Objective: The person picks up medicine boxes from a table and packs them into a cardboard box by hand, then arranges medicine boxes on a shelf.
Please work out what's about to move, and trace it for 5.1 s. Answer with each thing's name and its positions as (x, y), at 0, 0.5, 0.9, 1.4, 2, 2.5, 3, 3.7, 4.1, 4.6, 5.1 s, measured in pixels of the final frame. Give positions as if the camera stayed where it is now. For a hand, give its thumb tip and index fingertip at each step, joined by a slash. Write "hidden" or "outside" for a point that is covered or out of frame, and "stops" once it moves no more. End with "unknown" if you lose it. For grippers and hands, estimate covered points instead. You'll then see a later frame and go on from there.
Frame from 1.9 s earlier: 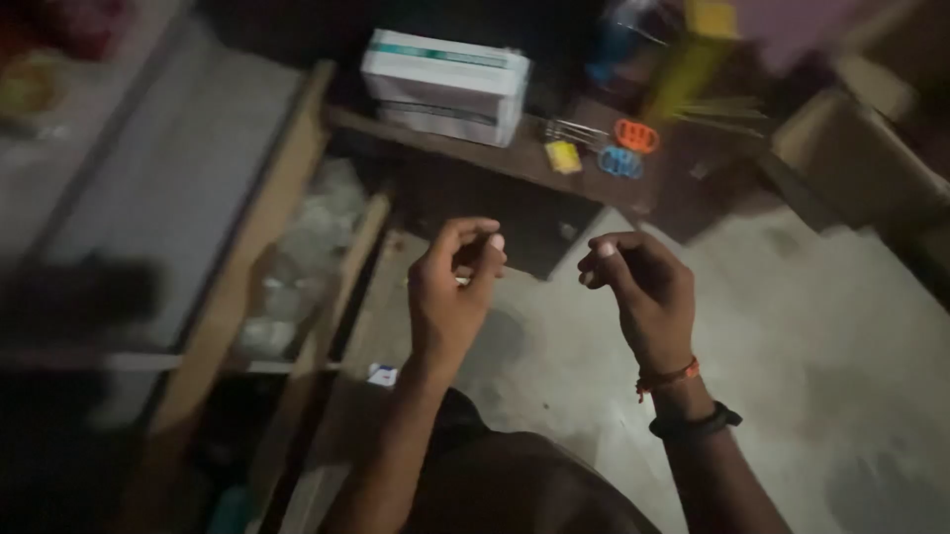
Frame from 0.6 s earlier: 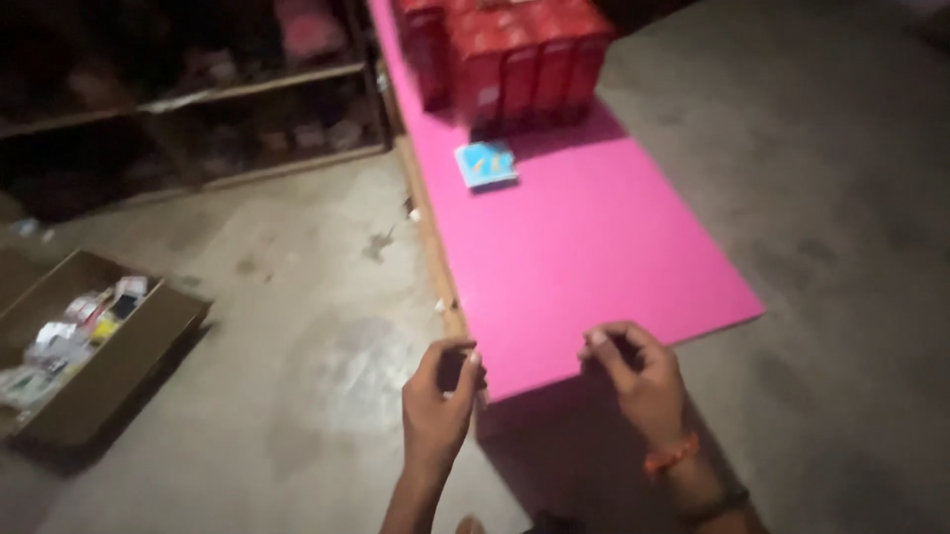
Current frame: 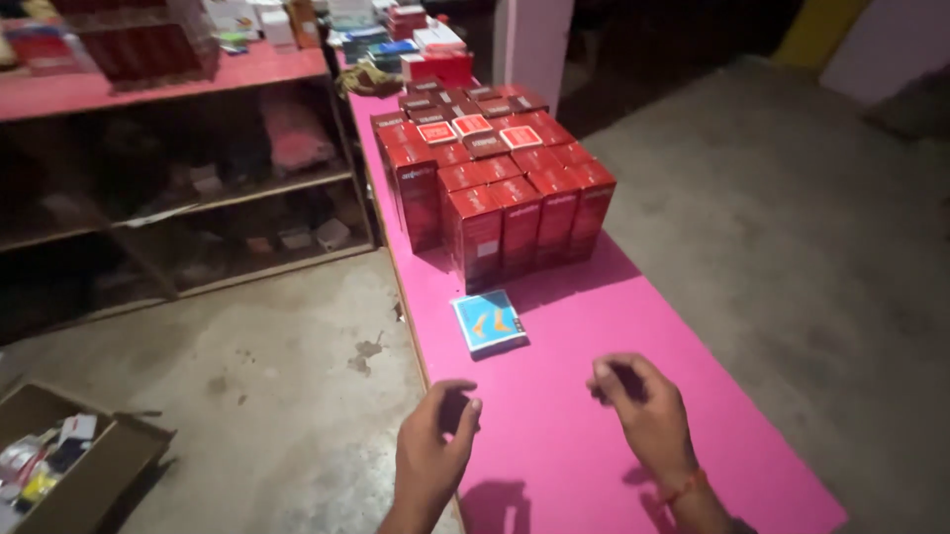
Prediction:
red Iglobin syrup box: (478, 242) (478, 242) (507, 251) (510, 238) (229, 423) outside hidden hidden hidden hidden hidden
red Iglobin syrup box: (417, 199) (417, 199) (416, 178) (411, 188) outside outside hidden hidden hidden hidden hidden
left hand: (477, 405)/(473, 390) (424, 328)/(415, 309) (423, 208)/(401, 150) (408, 212)/(390, 164) outside unknown
right hand: (601, 369)/(595, 366) (492, 252)/(516, 194) (507, 275)/(551, 250) (512, 267)/(562, 236) (269, 439)/(283, 353) outside unknown

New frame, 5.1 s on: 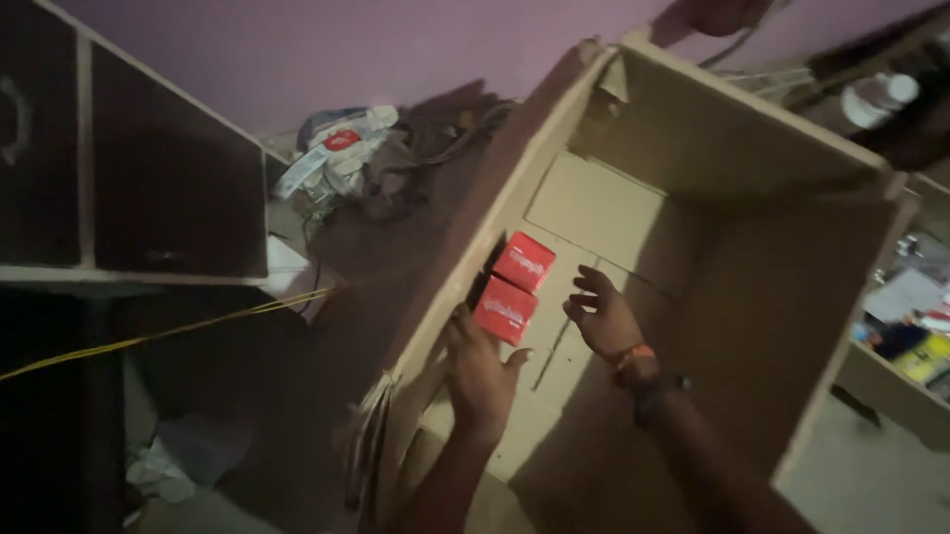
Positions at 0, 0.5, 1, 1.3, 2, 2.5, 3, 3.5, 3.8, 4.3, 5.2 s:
left hand: (529, 351)/(458, 304) (570, 533)/(562, 501) outside outside unknown
right hand: (567, 305)/(581, 268) outside outside outside unknown

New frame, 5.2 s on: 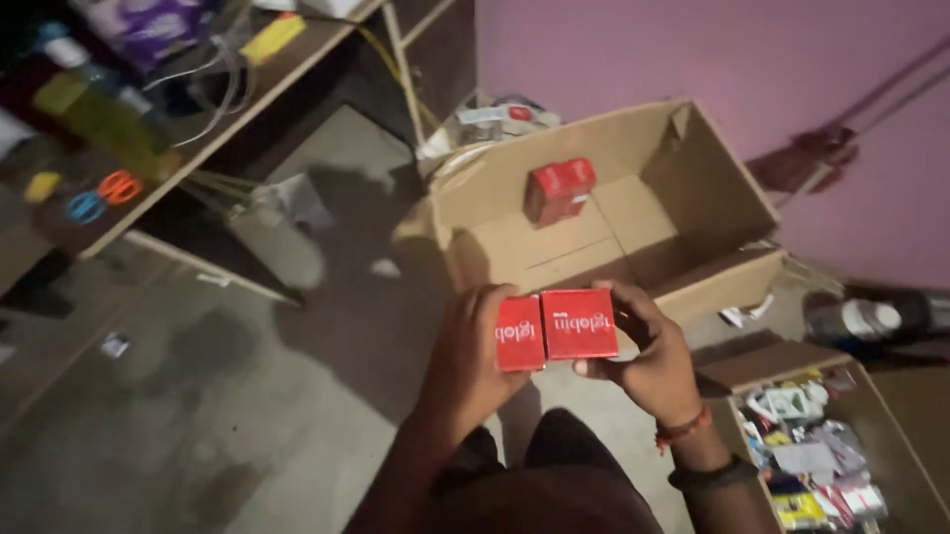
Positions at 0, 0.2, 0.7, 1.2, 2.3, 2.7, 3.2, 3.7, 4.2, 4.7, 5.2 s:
red Iglobin syrup box: (579, 325) (581, 267) (576, 209) (565, 185) (602, 186) stops
red Iglobin syrup box: (518, 332) (524, 253) (536, 183) (536, 200) (574, 198) stops
left hand: (534, 364)/(511, 290) (536, 288)/(520, 214) (544, 213)/(538, 177) (554, 218)/(538, 202) (549, 253)/(545, 249) (618, 311)/(621, 308) outside outside unknown
right hand: (574, 370)/(597, 287) (574, 303)/(605, 241) (591, 229)/(591, 196) (564, 186)/(562, 188) (670, 234)/(654, 241) (729, 405)/(712, 394) outside outside unknown

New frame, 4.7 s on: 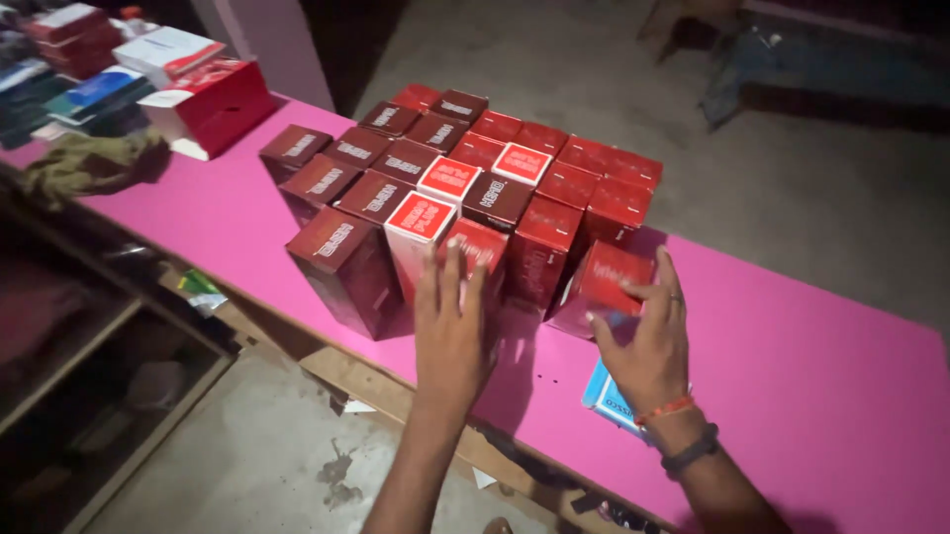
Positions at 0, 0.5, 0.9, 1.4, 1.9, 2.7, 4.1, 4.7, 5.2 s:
red Iglobin syrup box: (603, 288) (555, 348) (515, 490) outside hidden hidden hidden hidden hidden
red Iglobin syrup box: (478, 260) (442, 359) (417, 420) outside hidden hidden hidden hidden hidden
left hand: (485, 317)/(482, 259) (434, 370)/(438, 311) (424, 450)/(399, 355) outside unknown
right hand: (590, 318)/(637, 277) (543, 374)/(577, 312) outside/(524, 442) outside unknown

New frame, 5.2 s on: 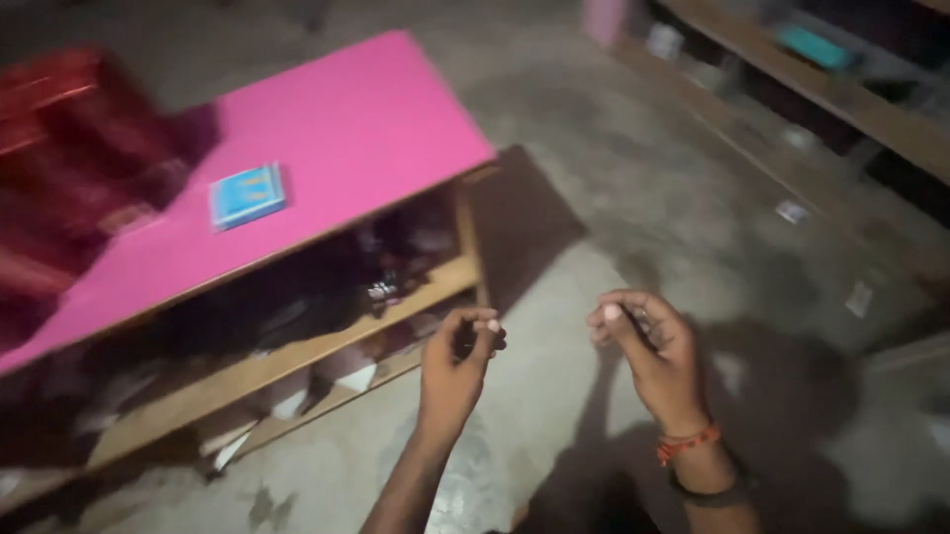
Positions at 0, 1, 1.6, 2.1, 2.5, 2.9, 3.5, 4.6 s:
red Iglobin syrup box: hidden outside outside outside outside (316, 334) outside outside
red Iglobin syrup box: hidden outside outside outside outside (211, 316) (701, 510) outside
left hand: (493, 323)/(494, 318) outside outside outside outside (240, 375)/(220, 255) outside/(763, 468) outside
right hand: (611, 311)/(600, 303) (87, 98)/(86, 86) (54, 135)/(43, 98) outside (19, 290)/(20, 222) (303, 380)/(336, 294) outside outside

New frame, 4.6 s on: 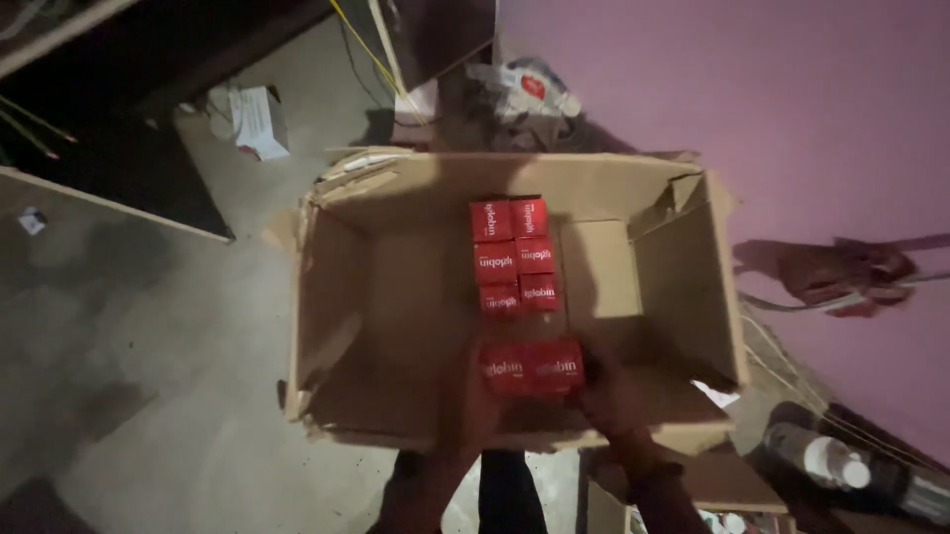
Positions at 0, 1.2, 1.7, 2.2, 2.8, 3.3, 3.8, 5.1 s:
red Iglobin syrup box: (555, 366) (545, 313) (545, 313) hidden hidden hidden hidden hidden
red Iglobin syrup box: (505, 368) (510, 316) (510, 316) hidden hidden hidden hidden hidden
left hand: (511, 378)/(483, 326) (493, 319)/(487, 310) (243, 485)/(243, 461) outside outside unknown
right hand: (562, 387)/(570, 339) (552, 303)/(574, 288) (335, 417)/(333, 402) outside outside unknown

